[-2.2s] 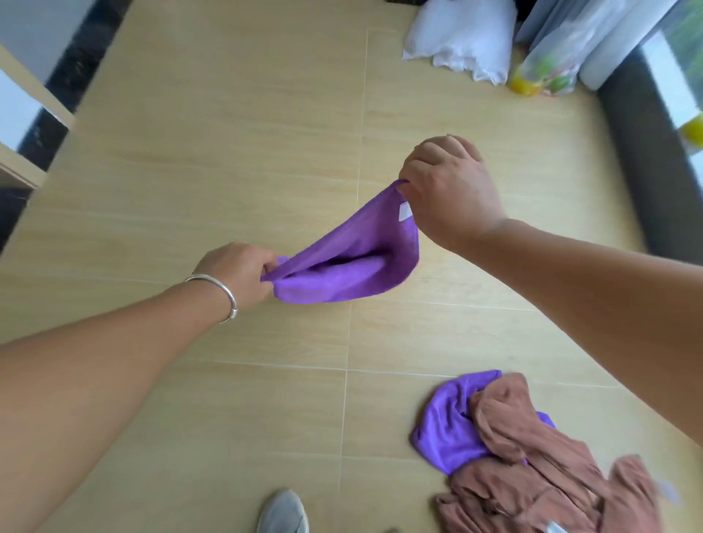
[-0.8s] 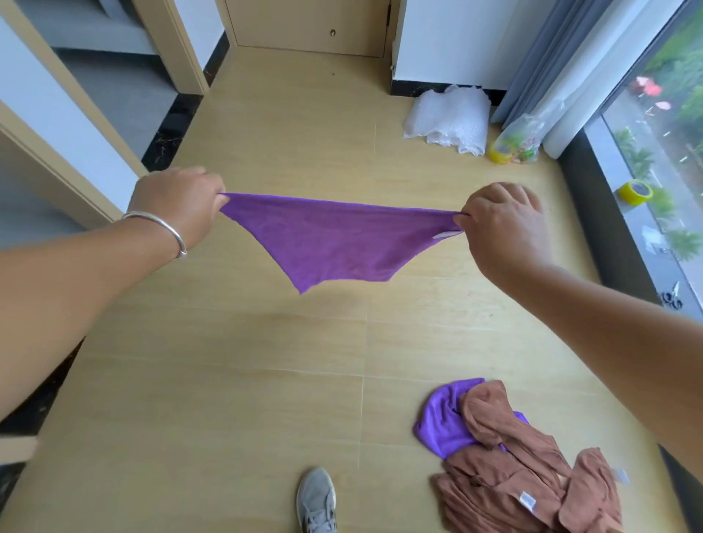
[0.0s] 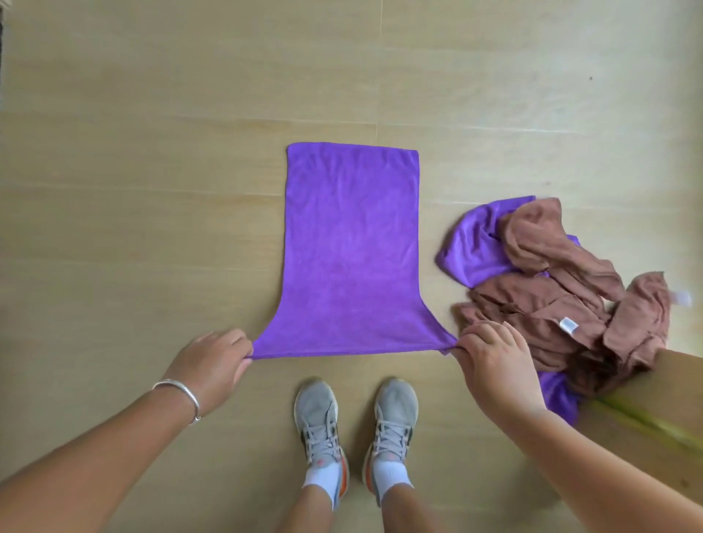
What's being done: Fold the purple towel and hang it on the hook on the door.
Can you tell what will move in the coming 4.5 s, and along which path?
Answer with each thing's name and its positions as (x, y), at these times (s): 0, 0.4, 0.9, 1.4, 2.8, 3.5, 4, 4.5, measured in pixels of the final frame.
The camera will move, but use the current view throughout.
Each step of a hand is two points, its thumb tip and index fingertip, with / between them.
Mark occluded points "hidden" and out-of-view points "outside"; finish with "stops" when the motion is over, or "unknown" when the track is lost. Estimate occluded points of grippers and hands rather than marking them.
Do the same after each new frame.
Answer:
purple towel: (351, 258) (355, 248) (352, 235) (350, 230) (266, 117) hidden hidden hidden
left hand: (239, 371)/(237, 368) (275, 206)/(274, 208) (311, 186)/(307, 160) (317, 296)/(323, 273) outside unknown
right hand: (455, 351)/(461, 355) (445, 214)/(447, 216) (405, 186)/(410, 164) (382, 291)/(376, 265) unknown

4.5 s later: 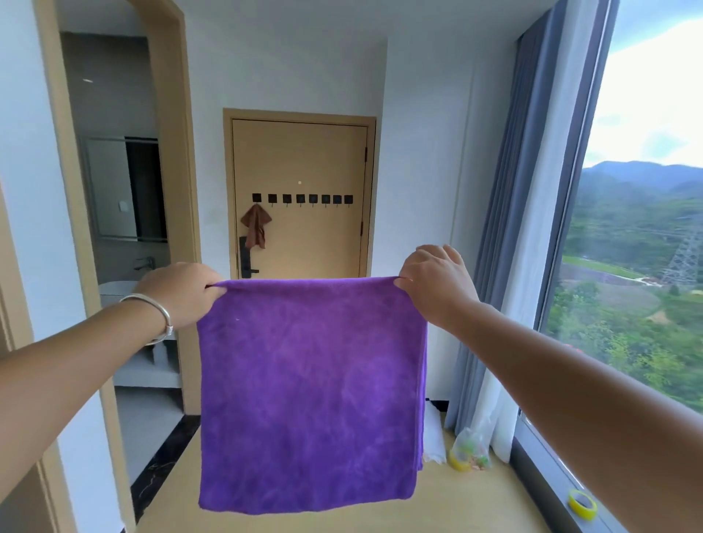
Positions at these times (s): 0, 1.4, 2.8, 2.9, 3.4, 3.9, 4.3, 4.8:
purple towel: (312, 390) (278, 273) (270, 240) (269, 239) (264, 234) (271, 227) (272, 231) (271, 237)
left hand: (227, 279)/(212, 304) (240, 227)/(234, 234) (246, 211)/(246, 215) (246, 210)/(247, 214) (252, 210)/(253, 211) (257, 205)/(263, 201) (259, 213)/(266, 210) (264, 221)/(268, 215)
right hand: (397, 274)/(399, 282) (314, 232)/(316, 234) (291, 212)/(292, 216) (290, 211)/(291, 215) (283, 211)/(279, 211) (286, 205)/(285, 204) (286, 209)/(285, 210) (276, 221)/(276, 220)

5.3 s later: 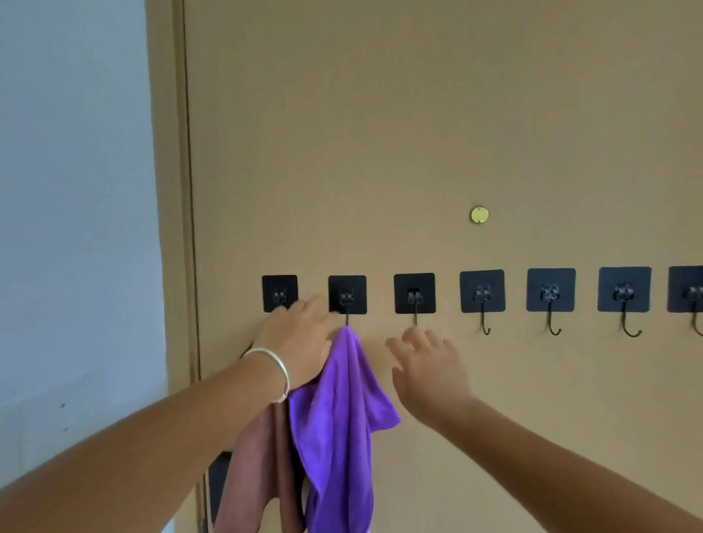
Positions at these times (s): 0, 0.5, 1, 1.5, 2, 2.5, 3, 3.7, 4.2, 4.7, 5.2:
left hand: (329, 335)/(338, 316) (539, 322)/(536, 266) outside unknown
right hand: (398, 365)/(390, 342) (612, 336)/(628, 293) outside unknown

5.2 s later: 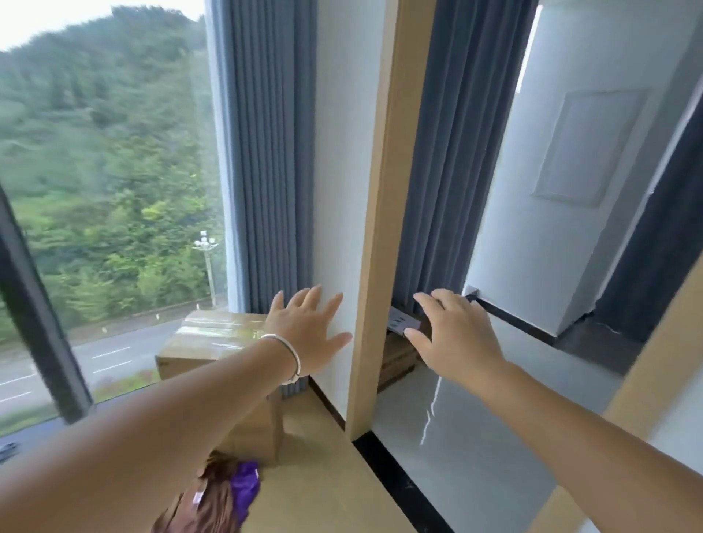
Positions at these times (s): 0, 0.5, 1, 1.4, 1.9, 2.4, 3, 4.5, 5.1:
left hand: (351, 329)/(342, 285) (192, 318)/(179, 292) (141, 408)/(128, 397) outside/(141, 530) outside outside outside outside outside
right hand: (407, 325)/(417, 293) (238, 314)/(239, 291) (188, 397)/(186, 382) (208, 485)/(203, 473) outside outside outside outside outside

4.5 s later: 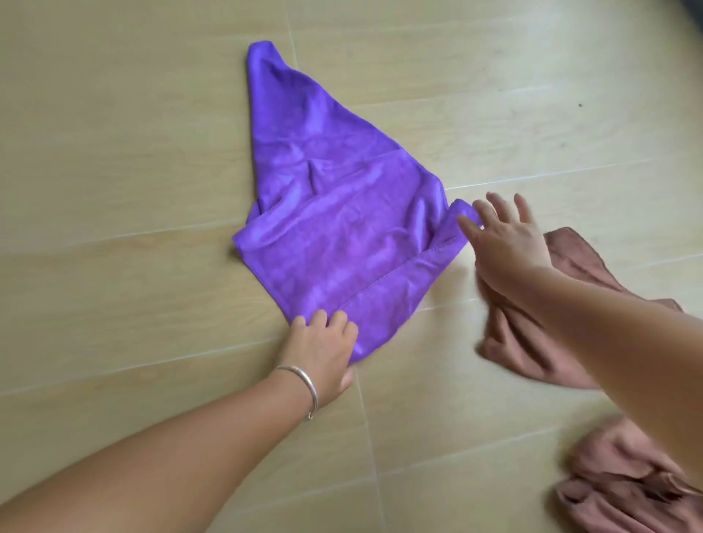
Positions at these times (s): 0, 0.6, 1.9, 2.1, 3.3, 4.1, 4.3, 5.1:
purple towel: (335, 225) (303, 219) hidden hidden outside (255, 383) (247, 379) (236, 279)
left hand: (353, 365)/(345, 335) (249, 362)/(250, 353) unknown
right hand: (489, 245)/(467, 218) (507, 256)/(500, 260) unknown

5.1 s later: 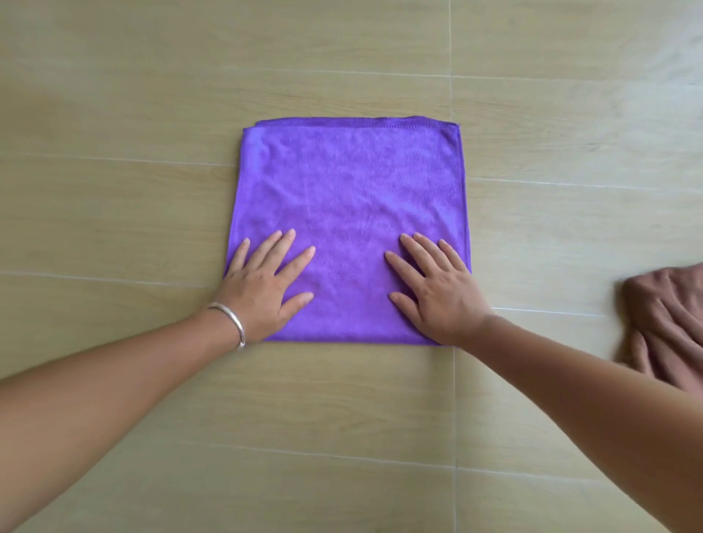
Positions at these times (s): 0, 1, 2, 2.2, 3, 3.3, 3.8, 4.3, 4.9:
purple towel: (349, 229) (363, 111) hidden hidden hidden hidden hidden hidden hidden
left hand: (308, 293)/(307, 248) (7, 93)/(40, 97) unknown
right hand: (394, 293)/(394, 255) outside/(678, 108) unknown

